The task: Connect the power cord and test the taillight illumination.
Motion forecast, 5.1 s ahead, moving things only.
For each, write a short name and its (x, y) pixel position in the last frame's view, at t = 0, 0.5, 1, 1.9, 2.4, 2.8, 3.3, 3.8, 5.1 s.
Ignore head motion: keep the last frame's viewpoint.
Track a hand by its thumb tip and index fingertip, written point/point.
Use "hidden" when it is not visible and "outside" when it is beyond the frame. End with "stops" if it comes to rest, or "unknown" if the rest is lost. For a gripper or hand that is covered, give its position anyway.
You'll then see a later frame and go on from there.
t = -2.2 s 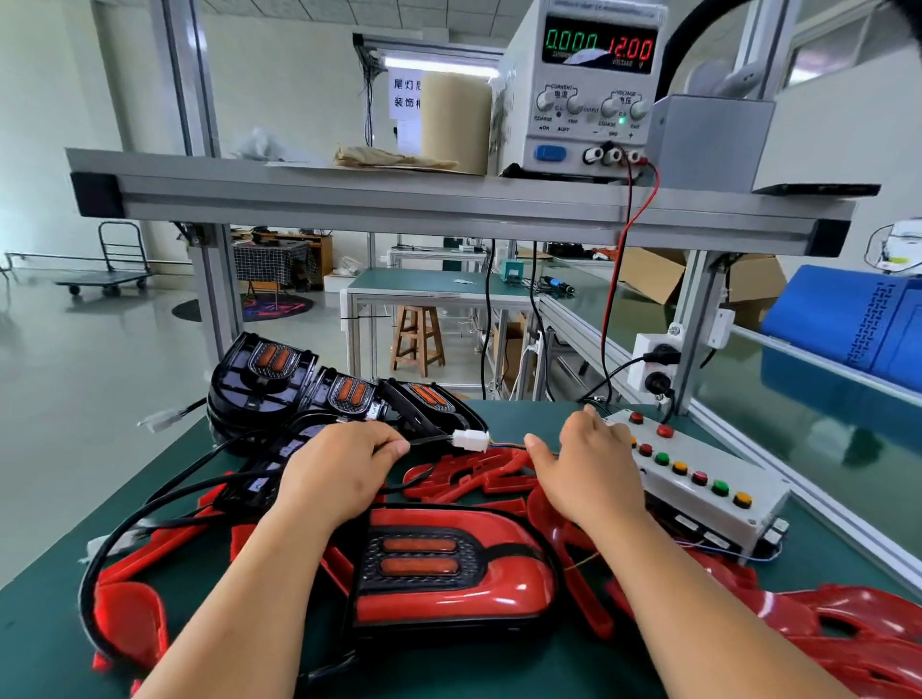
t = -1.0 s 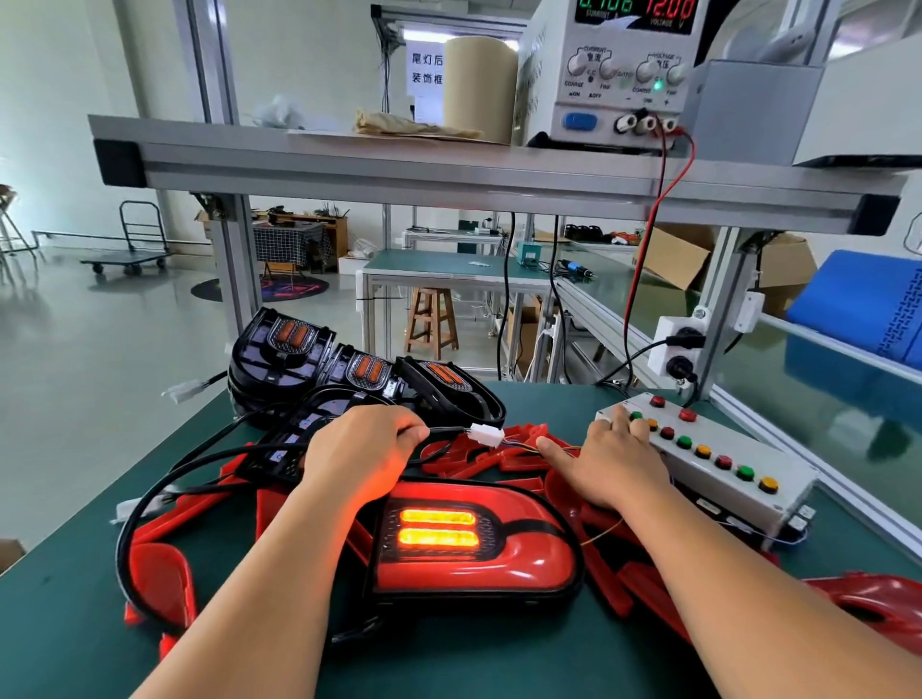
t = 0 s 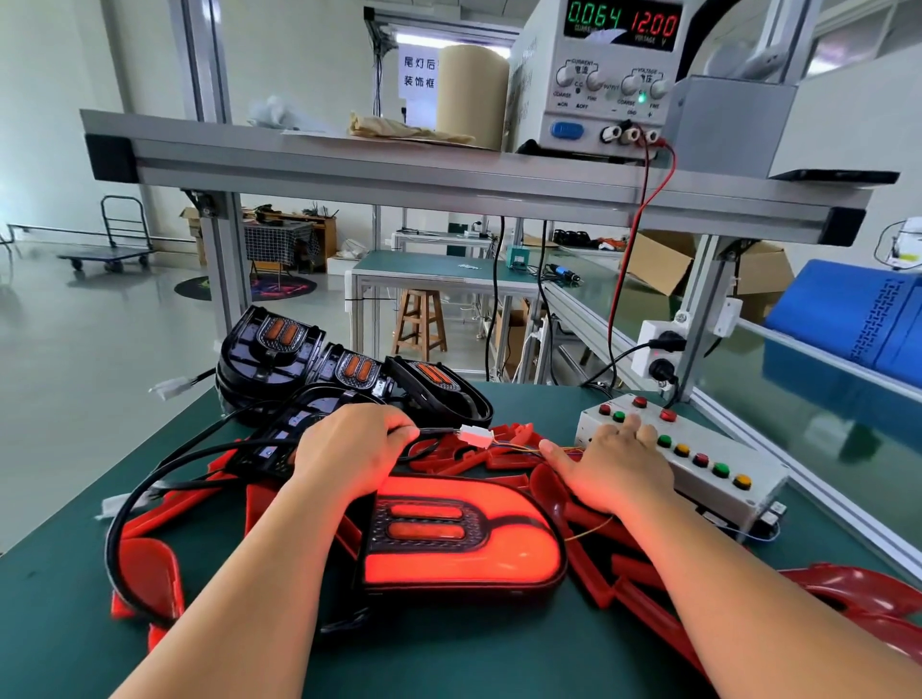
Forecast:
right hand: (541, 440)/(611, 425) (542, 443)/(609, 429) (593, 437)/(667, 430) (621, 483)/(692, 482) (622, 483)/(692, 476) (624, 480)/(696, 470) (621, 484)/(694, 473) (622, 473)/(684, 471) (572, 456)/(613, 440)

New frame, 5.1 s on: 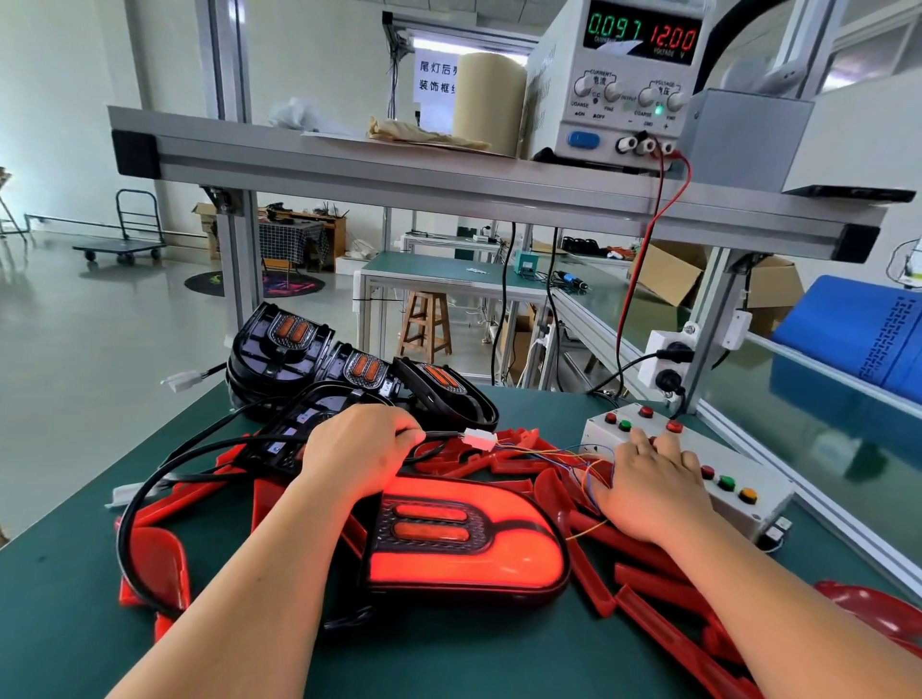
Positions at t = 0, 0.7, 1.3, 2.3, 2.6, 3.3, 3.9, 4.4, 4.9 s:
colored test wires with white connector: (562, 464) (562, 464) (562, 464) (562, 464) (562, 464) (562, 464) (562, 464) (609, 482) (622, 487)
left hand: (418, 420)/(420, 423) (420, 420)/(419, 429) (419, 421)/(419, 424) (420, 421)/(420, 426) (420, 421)/(420, 428) (419, 421)/(421, 425) (424, 413)/(425, 420) (435, 396)/(449, 396) (504, 430)/(508, 428)
right hand: (577, 464)/(618, 449) (575, 454)/(595, 418) (581, 456)/(596, 432) (564, 461)/(600, 434) (570, 469)/(618, 446) (566, 470)/(619, 450) (594, 464)/(612, 425) (507, 416)/(533, 440) (492, 436)/(523, 455)

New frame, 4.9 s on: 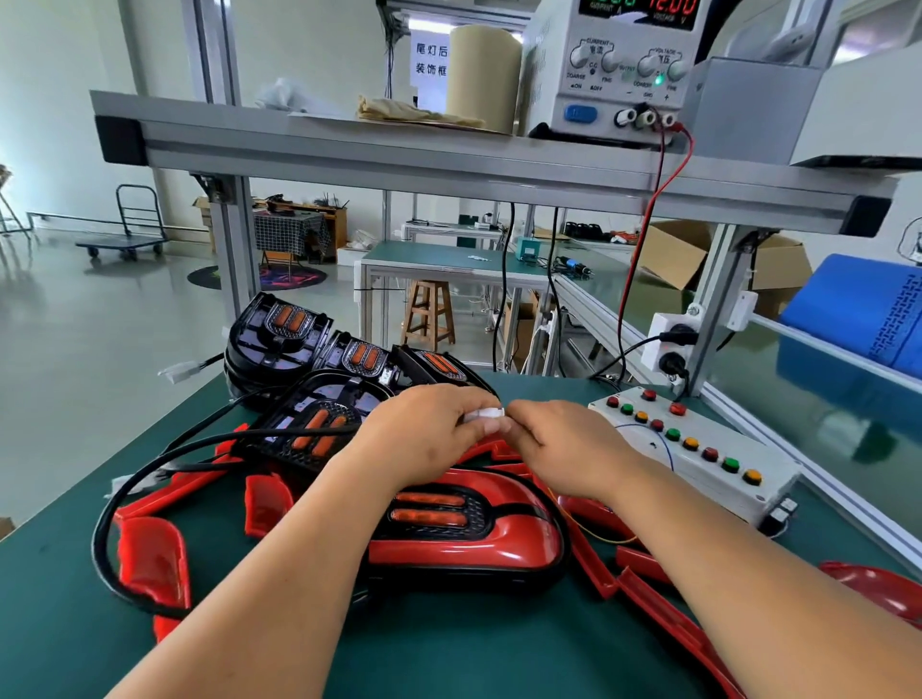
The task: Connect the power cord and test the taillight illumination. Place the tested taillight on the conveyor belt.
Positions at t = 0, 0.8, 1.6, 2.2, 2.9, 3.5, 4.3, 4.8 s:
red and black taillight with cable: (464, 529) (464, 529) (448, 515) (496, 401) (516, 343) (337, 305) (555, 477) (699, 445)
colored test wires with white connector: (619, 468) (601, 481) (610, 460) stops
left hand: (502, 414)/(507, 412) (440, 399)/(447, 349) (418, 342)/(404, 366) (378, 384)/(347, 393) (521, 306)/(539, 331) (371, 316)/(334, 288) (540, 467)/(575, 472) (687, 389)/(645, 397)
right hand: (490, 420)/(522, 439) (538, 417)/(558, 421) (457, 603)/(484, 447) (475, 406)/(445, 405) (553, 320)/(490, 340) (476, 478)/(419, 528) unknown

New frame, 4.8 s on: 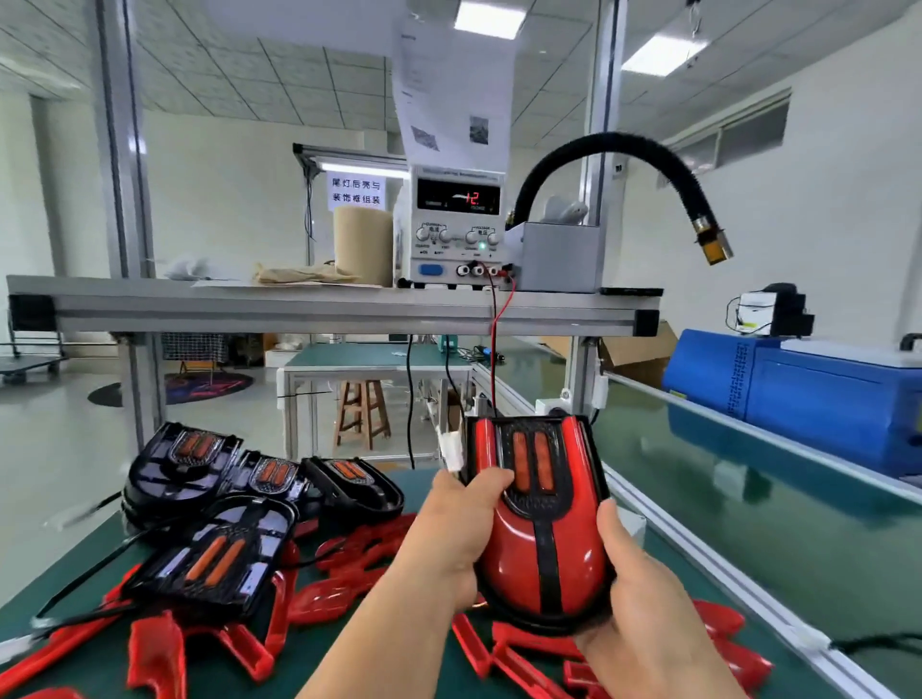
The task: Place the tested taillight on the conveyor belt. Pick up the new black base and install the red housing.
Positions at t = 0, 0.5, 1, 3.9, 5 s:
red and black taillight with cable: (536, 519) (746, 450) (740, 435) hidden hidden
left hand: (512, 476)/(494, 485) (683, 418)/(740, 438) (689, 420)/(732, 429) unknown
right hand: (605, 494)/(538, 499) (821, 436)/(779, 450) (776, 425)/(756, 420) unknown

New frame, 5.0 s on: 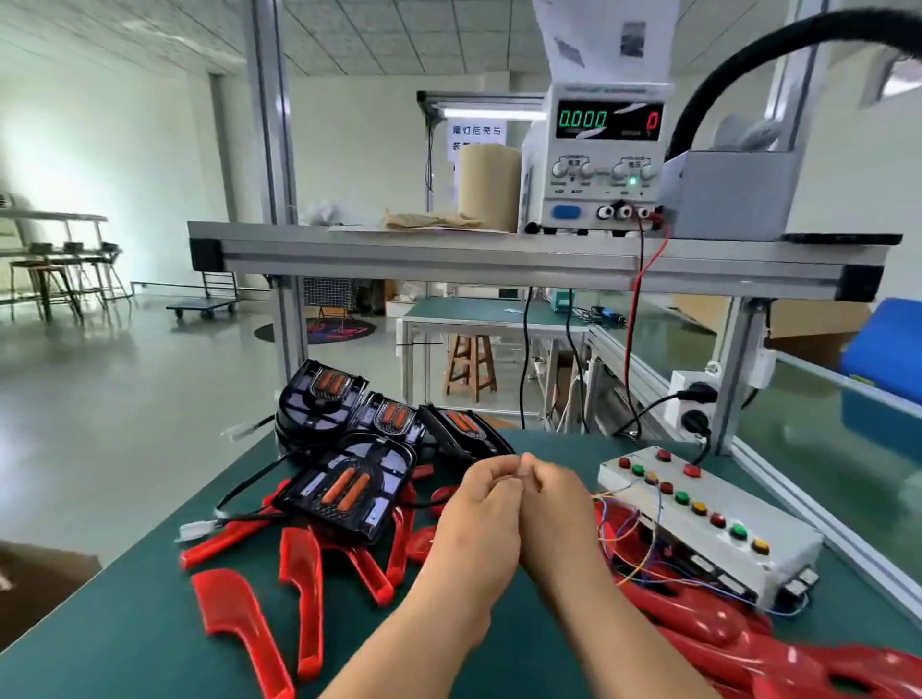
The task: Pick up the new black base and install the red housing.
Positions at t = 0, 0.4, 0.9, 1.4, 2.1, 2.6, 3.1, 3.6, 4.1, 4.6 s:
black taillight base with LED board: (350, 486) (350, 486) (354, 486) (408, 471) (432, 477) (437, 471) (437, 461) (423, 456) (424, 457) (447, 477)
curved red housing piece: (424, 543) (424, 543) (424, 543) (424, 543) (424, 543) (424, 543) (435, 546) (436, 558) (447, 540) (513, 450)
left hand: (514, 483)/(537, 461) (478, 523)/(501, 515) (316, 474)/(314, 487) (353, 445)/(347, 411) (378, 437)/(415, 457) (378, 439)/(421, 463) (369, 433)/(414, 450) (359, 430)/(408, 446) (361, 432)/(411, 449) (392, 442)/(418, 453)
right hand: (525, 459)/(508, 480) (475, 526)/(458, 554) (473, 512)/(463, 558) (504, 461)/(475, 459) (525, 451)/(480, 455) (552, 453)/(491, 456) (411, 579)/(419, 543) (416, 566)/(428, 554) (436, 545)/(435, 546) (590, 436)/(585, 440)

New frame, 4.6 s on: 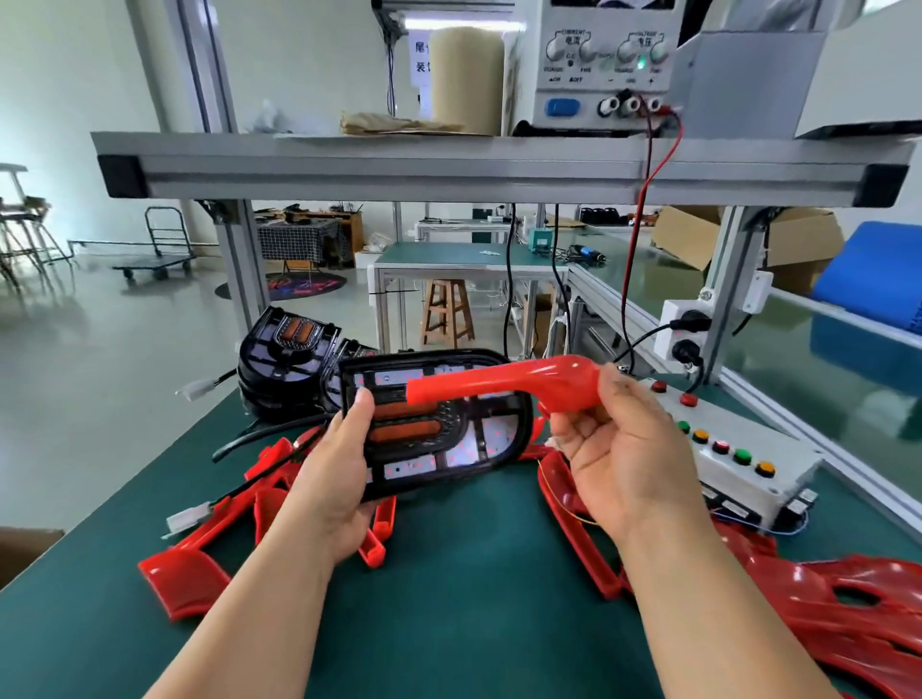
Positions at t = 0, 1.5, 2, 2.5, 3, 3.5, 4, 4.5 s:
black taillight base with LED board: (435, 422) (450, 446) (455, 448) (455, 463) (455, 462) (457, 463) (462, 452) (455, 455)
curved red housing piece: (519, 382) (467, 402) (469, 397) (472, 408) stops
left hand: (370, 387)/(401, 399) (384, 397)/(416, 403) (392, 394)/(427, 411) (378, 386)/(434, 419) (379, 383)/(428, 414) (383, 393)/(405, 401) (382, 402)/(410, 395) (376, 401)/(420, 432)
right hand: (597, 365)/(591, 369) (542, 404)/(550, 444) (545, 395)/(502, 405) (531, 403)/(499, 413) (520, 408)/(491, 412) (517, 418)/(495, 408) (522, 414)/(500, 421) (523, 414)/(496, 419)

